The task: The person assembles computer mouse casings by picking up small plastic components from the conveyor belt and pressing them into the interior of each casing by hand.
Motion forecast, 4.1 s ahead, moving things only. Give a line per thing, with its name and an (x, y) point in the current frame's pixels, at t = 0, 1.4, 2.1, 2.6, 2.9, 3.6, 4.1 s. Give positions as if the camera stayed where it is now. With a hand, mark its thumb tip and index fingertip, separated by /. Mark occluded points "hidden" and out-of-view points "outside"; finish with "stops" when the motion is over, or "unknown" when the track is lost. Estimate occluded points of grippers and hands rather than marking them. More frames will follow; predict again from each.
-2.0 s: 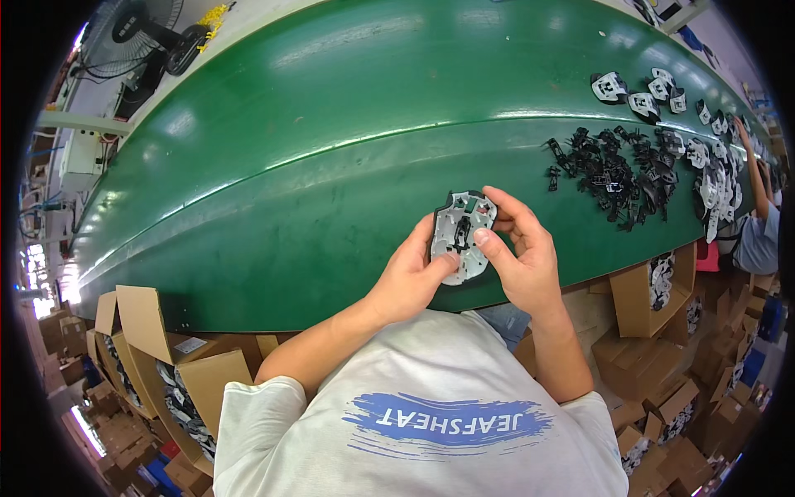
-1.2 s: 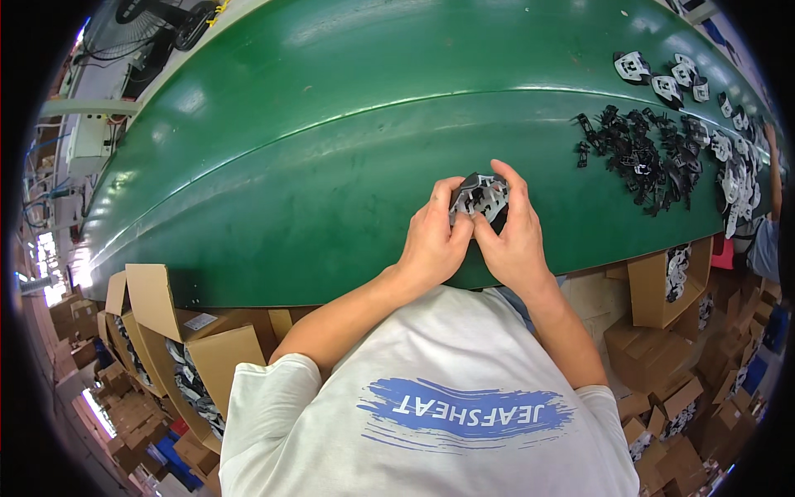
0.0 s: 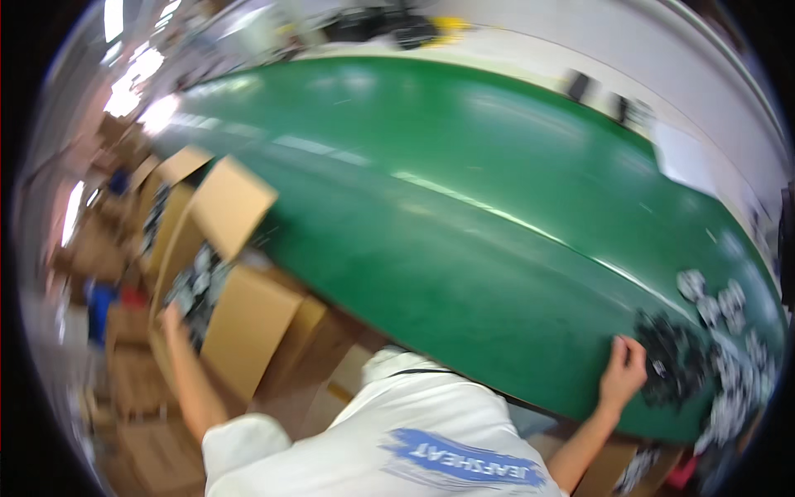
grey and black mouse casing: (691, 285) (630, 299) (598, 311) (578, 316) (583, 322) (587, 331) (590, 336)
small black plastic clip: hidden (599, 345) (582, 332) (569, 317) (563, 326) (576, 330) (573, 333)
left hand: (170, 286)/(176, 283) (571, 270)/(595, 287) (550, 287)/(575, 304) (543, 296)/(567, 311) (552, 302)/(573, 318) (557, 323)/(575, 317) (554, 325)/(571, 312)
right hand: (621, 340)/(623, 340) (593, 348)/(605, 334) (577, 341)/(589, 330) (578, 331)/(586, 312) (577, 328)/(579, 314) (571, 335)/(595, 321) (568, 341)/(593, 327)

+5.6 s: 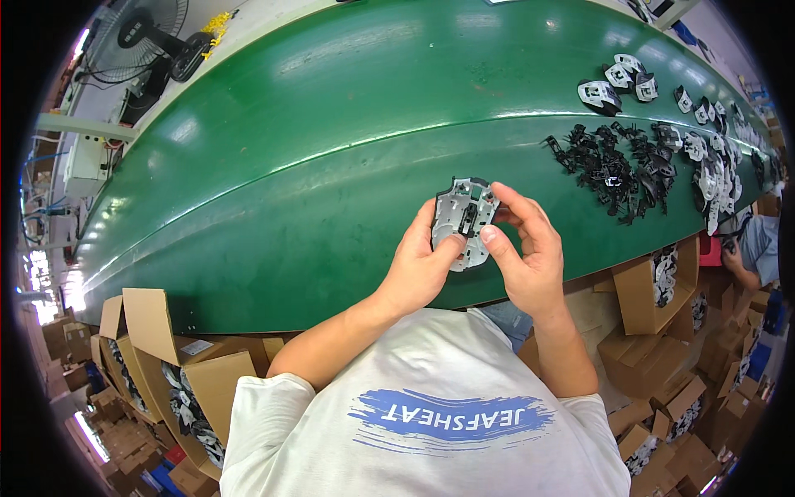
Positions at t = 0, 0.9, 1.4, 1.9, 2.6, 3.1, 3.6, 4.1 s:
grey and black mouse casing: (465, 224) (422, 215) (426, 207) (395, 231) hidden hidden (174, 418) hidden
left hand: (461, 239)/(461, 198) (417, 226)/(416, 199) (423, 221)/(418, 191) (386, 240)/(376, 204) (165, 233)/(162, 221) (159, 305)/(156, 307) (185, 397)/(167, 411) (140, 387)/(138, 387)
right hand: (486, 232)/(494, 187) (435, 231)/(456, 181) (440, 224)/(456, 170) (408, 247)/(421, 178) (528, 166)/(544, 136) (528, 154)/(529, 152) (540, 153)/(547, 141) (553, 156)/(558, 146)

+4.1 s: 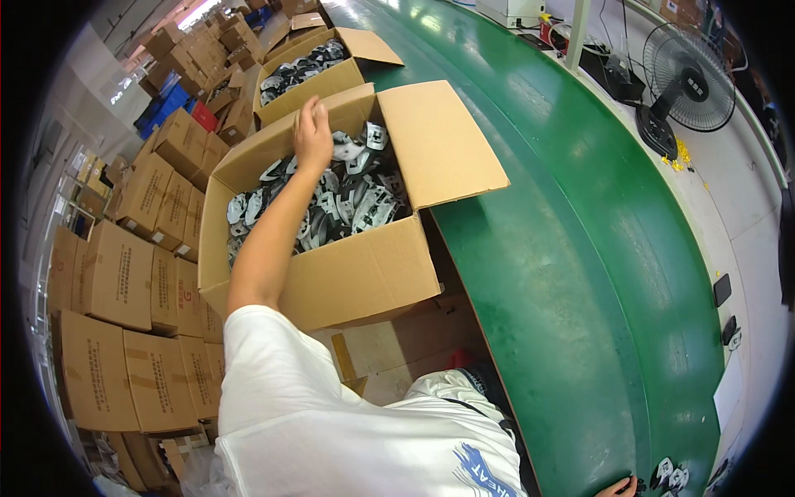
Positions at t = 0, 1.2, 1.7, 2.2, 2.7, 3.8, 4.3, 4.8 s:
grey and black mouse casing: (658, 470) (658, 470) (658, 470) (655, 458) (674, 392) (692, 439) (697, 435) (702, 412)
small black plastic clip: (625, 486) (612, 487) (624, 441) (615, 452) (654, 425) (700, 439) (703, 433) (702, 420)
left hand: (321, 105)/(315, 98) (411, 97)/(414, 90) (664, 278)/(676, 272) (647, 461)/(666, 458) (680, 374)/(686, 377) (710, 424)/(707, 423) (710, 419)/(712, 418) (711, 383)/(717, 400)
right hand: (629, 479)/(633, 478) (618, 477)/(622, 478) (625, 436)/(626, 436) (613, 449)/(615, 449) (648, 431)/(653, 424) (692, 440)/(702, 447) (696, 438)/(709, 436) (692, 428)/(711, 413)

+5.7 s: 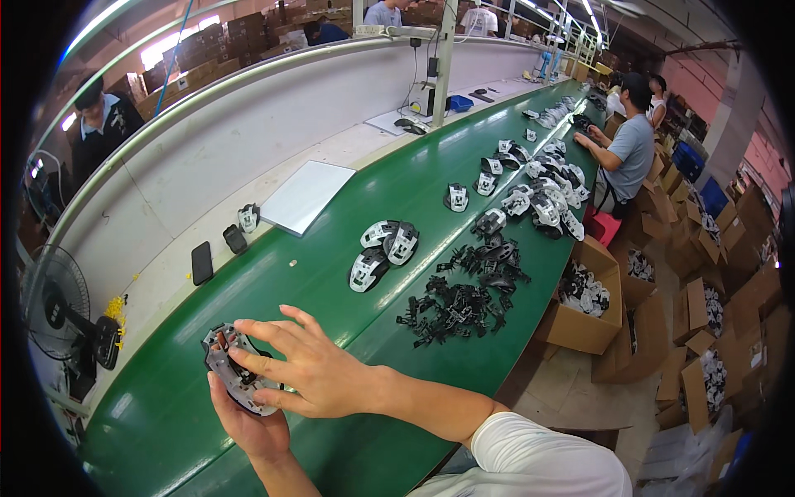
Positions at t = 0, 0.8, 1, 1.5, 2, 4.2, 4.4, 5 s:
grey and black mouse casing: (241, 368) (252, 371) (258, 346) (261, 356) (268, 346) hidden hidden hidden
small black plastic clip: (246, 373) (256, 366) (264, 340) (266, 346) (272, 343) hidden hidden hidden
left hand: (208, 378)/(219, 339) (214, 374)/(229, 338) (245, 375)/(229, 334) (269, 365)/(249, 331) (272, 362)/(254, 331) unknown
right hand: (261, 396)/(235, 350) (271, 368)/(251, 312) (281, 344)/(269, 288) (284, 356)/(268, 297) (288, 356)/(266, 298) (380, 328)/(369, 314) (392, 327)/(386, 313) (383, 329)/(380, 319)

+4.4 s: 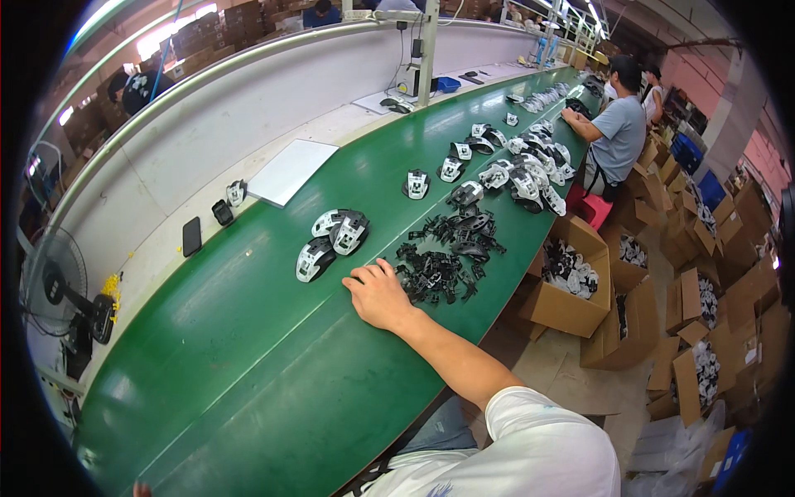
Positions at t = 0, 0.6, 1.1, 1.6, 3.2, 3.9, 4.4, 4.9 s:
right hand: (359, 294)/(353, 280) (349, 295)/(345, 285) (349, 281)/(345, 274) (397, 284)/(386, 270) (492, 337)/(468, 294) (520, 329)/(493, 280) (641, 289)/(628, 266) (515, 384)/(479, 311)

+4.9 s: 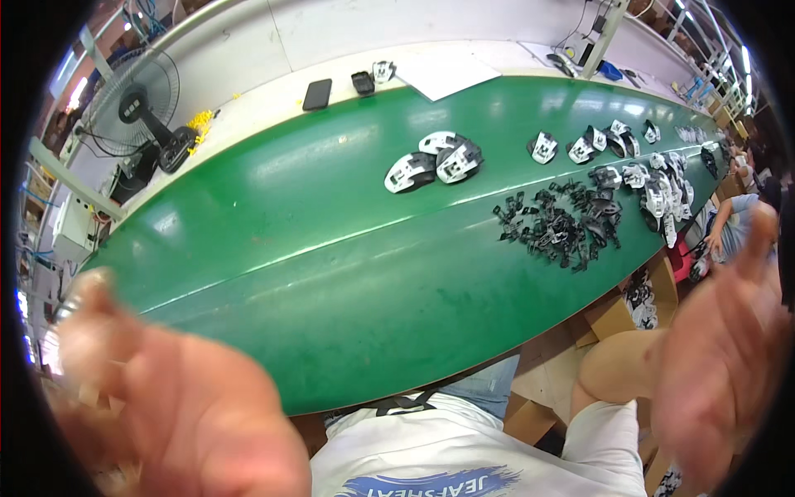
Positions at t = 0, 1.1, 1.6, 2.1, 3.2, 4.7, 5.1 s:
grey and black mouse casing: (410, 171) (333, 195) (316, 201) (323, 202) (296, 198) (315, 196) (336, 230)
small black plastic clip: hidden hidden hidden (340, 244) (336, 262) (361, 246) (373, 246)
right hand: (696, 356)/(696, 277) (454, 229)/(460, 224) (338, 249)/(344, 241) (346, 255)/(345, 248) (348, 271)/(339, 252) (367, 254)/(356, 229) (382, 243)/(381, 226)

